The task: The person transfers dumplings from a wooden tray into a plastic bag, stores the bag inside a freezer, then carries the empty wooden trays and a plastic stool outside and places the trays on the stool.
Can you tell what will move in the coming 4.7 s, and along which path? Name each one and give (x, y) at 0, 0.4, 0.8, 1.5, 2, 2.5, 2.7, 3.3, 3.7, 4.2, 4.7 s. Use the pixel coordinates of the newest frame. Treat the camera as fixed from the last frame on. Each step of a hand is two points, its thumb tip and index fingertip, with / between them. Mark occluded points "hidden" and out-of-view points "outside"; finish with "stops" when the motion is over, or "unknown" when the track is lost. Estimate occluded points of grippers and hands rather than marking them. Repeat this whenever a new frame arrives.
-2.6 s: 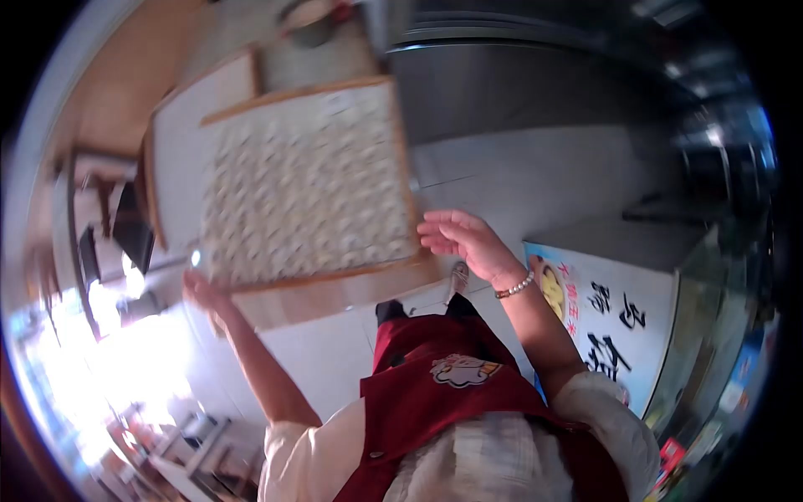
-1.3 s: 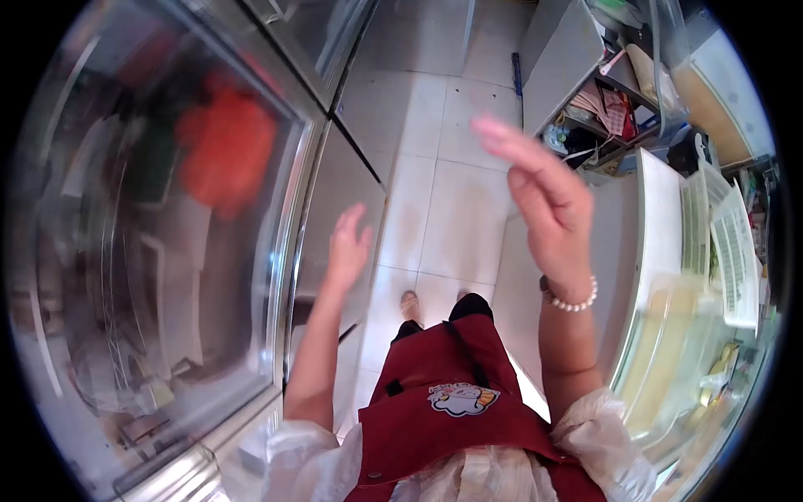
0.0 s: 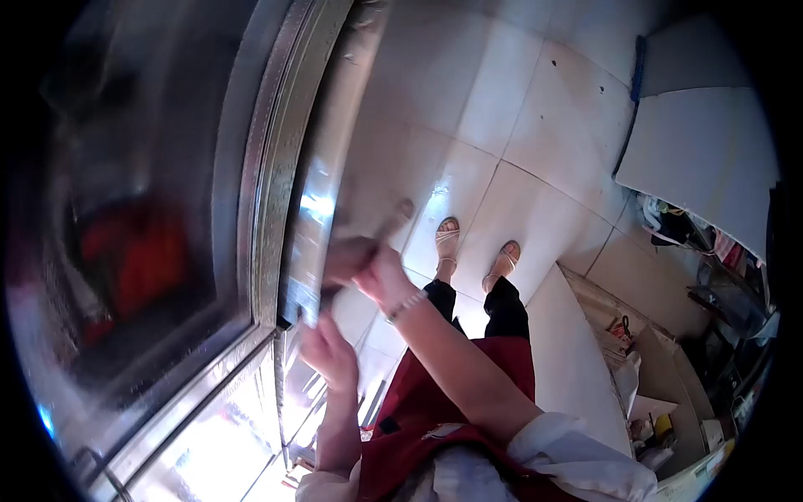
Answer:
translucent plastic bag: hidden hidden hidden hidden hidden (430, 155) (442, 144) (435, 284) (393, 476) outside (338, 492)
stainless steel freezer door: (341, 157) (594, 171) (578, 123) (576, 149) (568, 138) (591, 130) (610, 132) (608, 151) (356, 167) (356, 167) hidden
left hand: (327, 311)/(329, 306) (470, 260)/(466, 252) (361, 162)/(352, 159) (336, 143)/(330, 139) (353, 187)/(350, 186) (412, 156)/(410, 144) (430, 164)/(429, 146) (416, 305)/(446, 272) (359, 459)/(369, 443) (301, 480)/(308, 472) outside/(313, 499)
right hand: (377, 231)/(356, 236) (641, 285)/(632, 270) (720, 235)/(721, 209) (711, 190)/(718, 171) (706, 191)/(718, 175) (713, 197)/(717, 192) (693, 206)/(700, 196) (616, 273)/(612, 263) outside/(425, 501) outside (347, 501)/(343, 499)

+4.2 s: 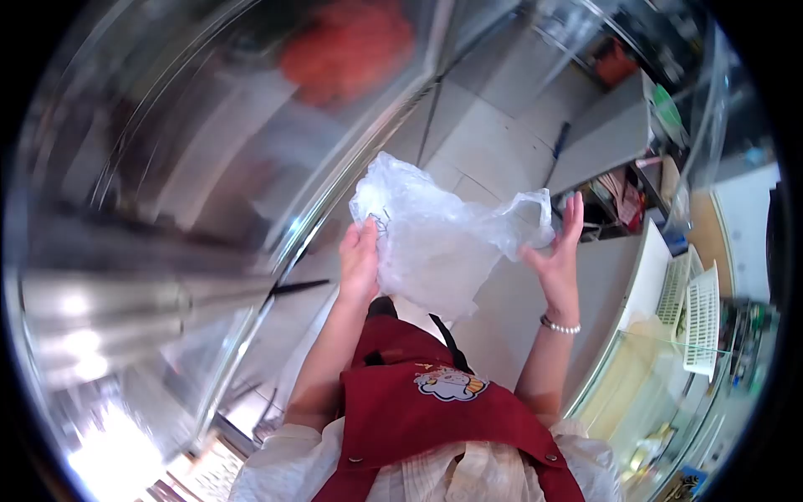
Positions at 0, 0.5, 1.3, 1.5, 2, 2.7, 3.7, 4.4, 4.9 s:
wooden dumpling tray: hidden (245, 487) (245, 487) (245, 487) (245, 487) (247, 486) outside (256, 492) (253, 491)
translucent plastic bag: (433, 236) (320, 417) (312, 495) outside (338, 488) (249, 482) (297, 495) outside outside
batch of white dumplings: hidden (245, 489) (245, 489) (245, 489) (245, 489) (250, 493) outside (259, 497) (257, 496)
small white paper label: hidden hidden (215, 464) (215, 464) (215, 464) (214, 454) (274, 489) (292, 494) outside
left hand: (372, 220)/(381, 215) (282, 455)/(265, 444) outside/(285, 499) outside (302, 501)/(283, 485) outside outside outside outside
right hand: (524, 237)/(562, 196) (354, 404)/(348, 396) (334, 465)/(314, 459) unknown

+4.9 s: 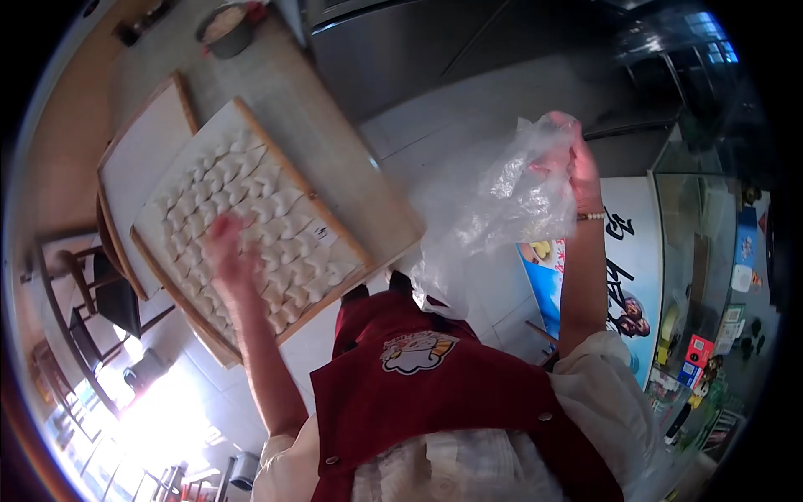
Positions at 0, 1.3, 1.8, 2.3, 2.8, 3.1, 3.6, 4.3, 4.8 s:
wooden dumpling tray: (245, 232) (245, 232) (245, 232) (245, 232) (244, 236) (249, 239) (235, 236) (287, 259) (289, 256)
translucent plastic bag: (489, 207) (400, 61) (160, 71) (199, 93) (218, 124) (214, 139) (194, 124) (231, 109) (228, 98)
batch of white dumplings: (251, 238) (251, 238) (251, 238) (251, 238) (244, 249) (253, 253) (238, 248) (249, 186) (237, 111)
small white paper label: (321, 233) (321, 233) (321, 233) (321, 233) (319, 234) (328, 239) (325, 212) (329, 163) (333, 126)
left hand: (251, 249)/(239, 221) (177, 60)/(188, 11) (85, 160)/(54, 147) (142, 180)/(135, 153) (136, 180)/(127, 152) (132, 216)/(130, 193) (114, 215)/(110, 198) (122, 207)/(129, 183) (122, 204)/(136, 191)
right hand: (574, 128)/(548, 115) (569, 45)/(549, 36) (283, 72)/(280, 62) (273, 77)/(266, 77) (296, 174)/(297, 172) (304, 180)/(302, 178) (285, 141)/(280, 150) (322, 122)/(312, 148) (321, 107)/(314, 131)

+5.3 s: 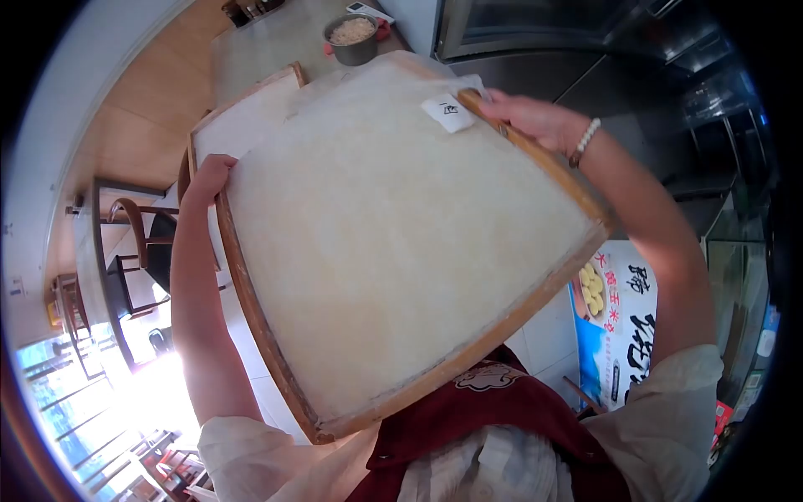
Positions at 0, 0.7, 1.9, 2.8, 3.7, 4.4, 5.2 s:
wooden dumpling tray: (395, 238) (434, 278) (426, 383) (202, 342) (220, 173) (261, 186) (261, 186)
translucent plastic bag: (376, 78) (381, 108) (376, 128) (376, 128) (379, 224) (411, 261) (507, 241)
batch of white dumplings: (358, 122) (338, 129) (338, 129) (338, 129) (371, 192) (401, 234) (484, 222)
small white paper label: (448, 113) (414, 137) (352, 146) (352, 146) hidden hidden (476, 216)
left hand: (234, 173)/(251, 170) (268, 205)/(265, 178) (338, 458)/(306, 406) (219, 468)/(183, 436) (261, 227)/(242, 236) (322, 283)/(301, 266) (313, 226)/(313, 197)
right hand: (480, 111)/(468, 123) (507, 163)/(500, 180) (449, 199)/(440, 173) (361, 205)/(352, 170) (441, 265)/(445, 272) (505, 289)/(518, 252) (652, 162)/(645, 156)

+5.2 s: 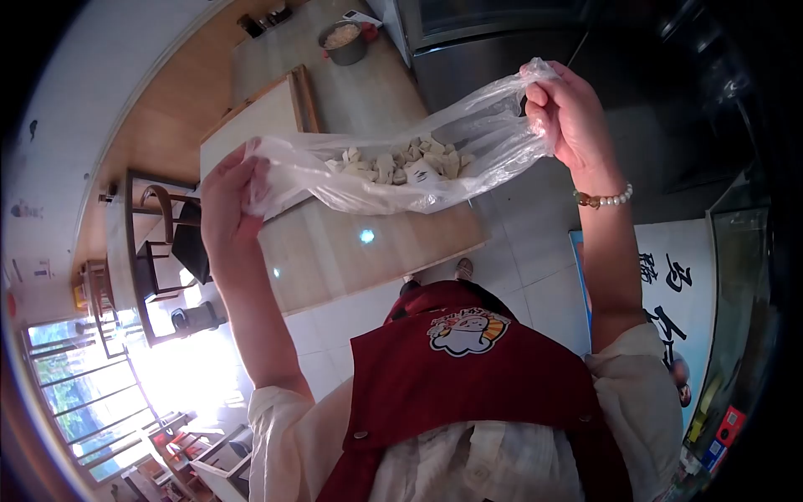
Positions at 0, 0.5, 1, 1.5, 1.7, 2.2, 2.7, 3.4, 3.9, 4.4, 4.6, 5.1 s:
translucent plastic bag: (401, 169) (370, 221) (362, 185) (388, 180) (373, 191) (394, 187) (372, 204) (380, 191) (382, 186) (387, 188) (385, 182) (388, 188)
batch of white dumplings: (401, 166) (371, 211) (362, 178) (398, 186) (384, 186) (400, 173) (374, 204) (382, 200) (385, 198) (391, 202) stops
left hand: (251, 156)/(257, 143) (214, 152)/(217, 130) (248, 189)/(252, 140) (285, 144)/(294, 104) (255, 180)/(241, 139) (373, 198)/(306, 171) (287, 182)/(291, 177) (338, 186)/(337, 170) (326, 161)/(339, 149) (378, 182)/(374, 175) (395, 190)/(384, 179) (415, 188)/(415, 163)
right hand: (540, 77)/(527, 72) (473, 70)/(447, 69) (456, 65)/(442, 49) (456, 76)/(434, 60) (421, 99)/(396, 80) (442, 103)/(418, 77) (418, 177)/(407, 78) (450, 179)/(441, 170) (464, 169)/(444, 163) (434, 168)/(431, 158) (420, 154)/(404, 157) (398, 185)/(398, 174)

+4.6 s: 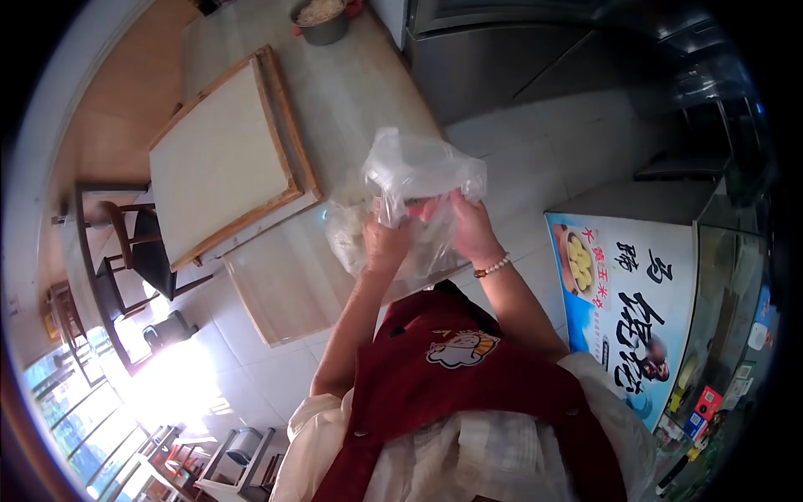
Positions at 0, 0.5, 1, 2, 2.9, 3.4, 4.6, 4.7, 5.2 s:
translucent plastic bag: (404, 213) (407, 221) (411, 229) (410, 222) (406, 225) (418, 224) (475, 216) (476, 220) (439, 177)
batch of white dumplings: (404, 236) (406, 241) (411, 232) (410, 219) (406, 225) (418, 226) (478, 224) (480, 228) (441, 176)
left hand: (404, 211)/(388, 196) (441, 221)/(440, 190) (407, 227)/(401, 213) (350, 223)/(345, 225) (346, 196)/(329, 195) (354, 190)/(346, 181) (463, 212)/(445, 218) (458, 208)/(440, 224) (441, 199)/(440, 218)
right hand: (454, 185)/(432, 186) (413, 210)/(411, 194) (438, 209)/(435, 190) (488, 208)/(483, 207) (449, 194)/(440, 222) (407, 219)/(417, 218) (604, 169)/(597, 171) (599, 162)/(591, 165) (427, 55)/(415, 57)

